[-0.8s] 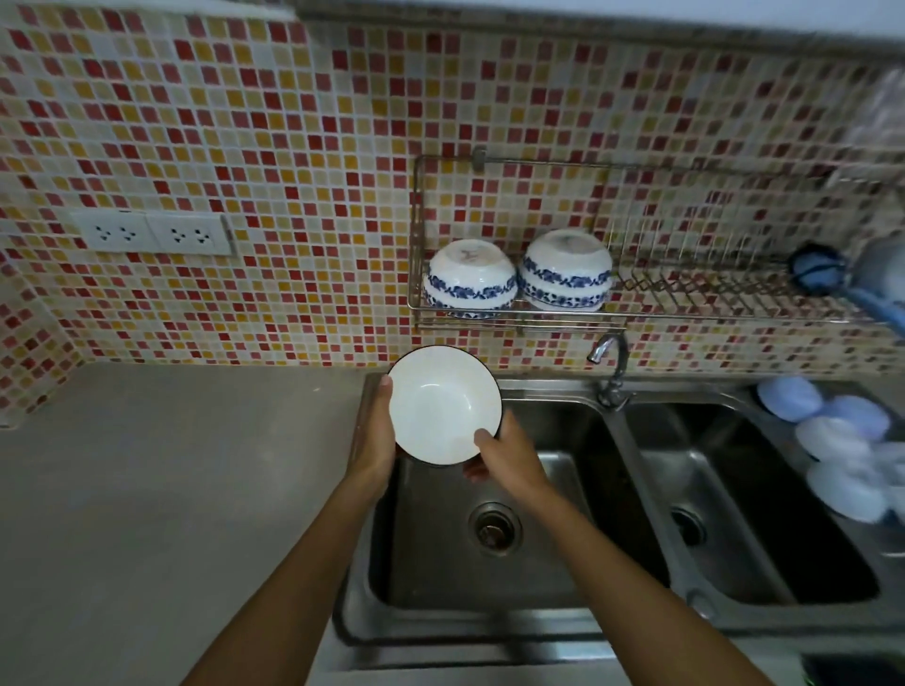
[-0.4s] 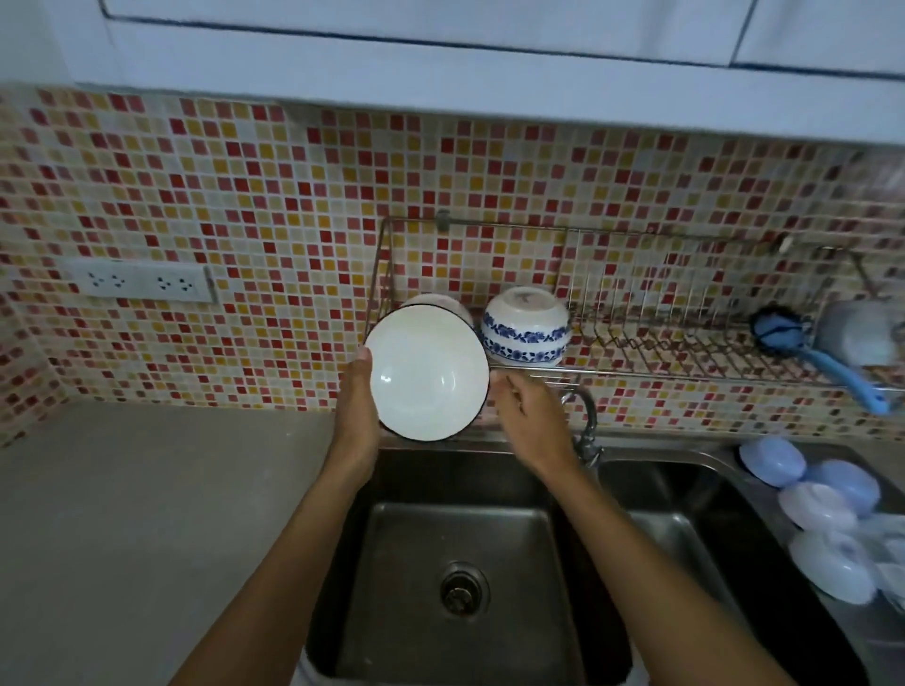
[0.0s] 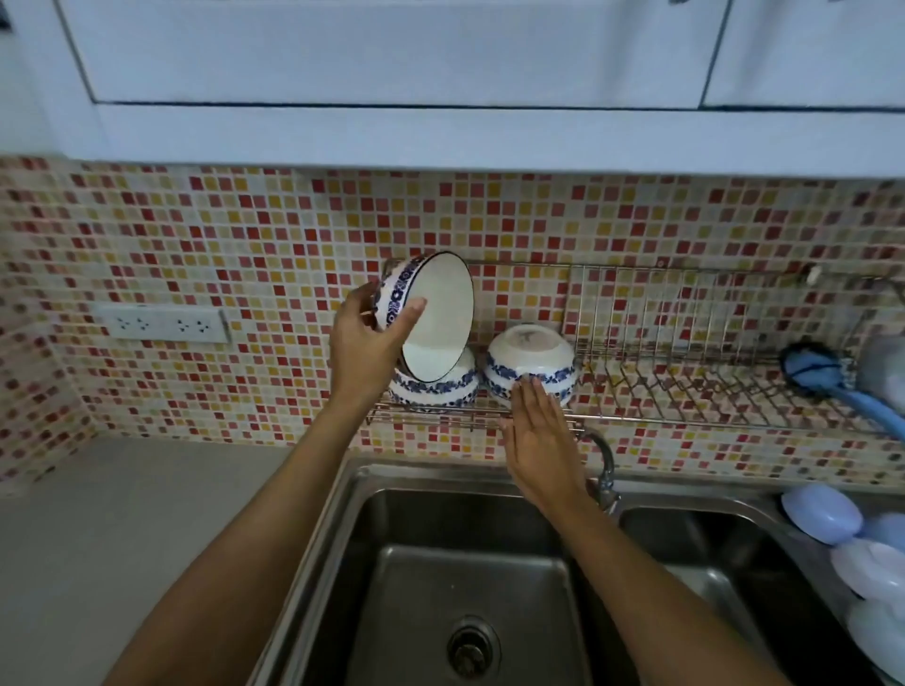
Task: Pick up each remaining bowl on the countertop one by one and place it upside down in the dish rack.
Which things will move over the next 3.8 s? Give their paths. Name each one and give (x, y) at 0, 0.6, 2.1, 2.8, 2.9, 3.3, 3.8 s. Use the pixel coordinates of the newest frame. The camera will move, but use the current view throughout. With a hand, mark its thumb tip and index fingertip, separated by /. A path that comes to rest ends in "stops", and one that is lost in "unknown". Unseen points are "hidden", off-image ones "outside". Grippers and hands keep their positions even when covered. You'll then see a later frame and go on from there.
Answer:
white bowl with blue floral band: (427, 315) (441, 333) (431, 351) stops
left hand: (416, 295)/(389, 283) (465, 371)/(444, 311) (458, 378)/(445, 336) (448, 358)/(430, 319) (435, 352)/(421, 317) (423, 407)/(406, 370) (408, 422)/(405, 379)
right hand: (504, 418)/(518, 385) (505, 415)/(516, 387) (497, 419)/(513, 393) (533, 376)/(550, 347) (539, 381)/(551, 359) (532, 419)/(544, 395) (511, 417)/(525, 387)

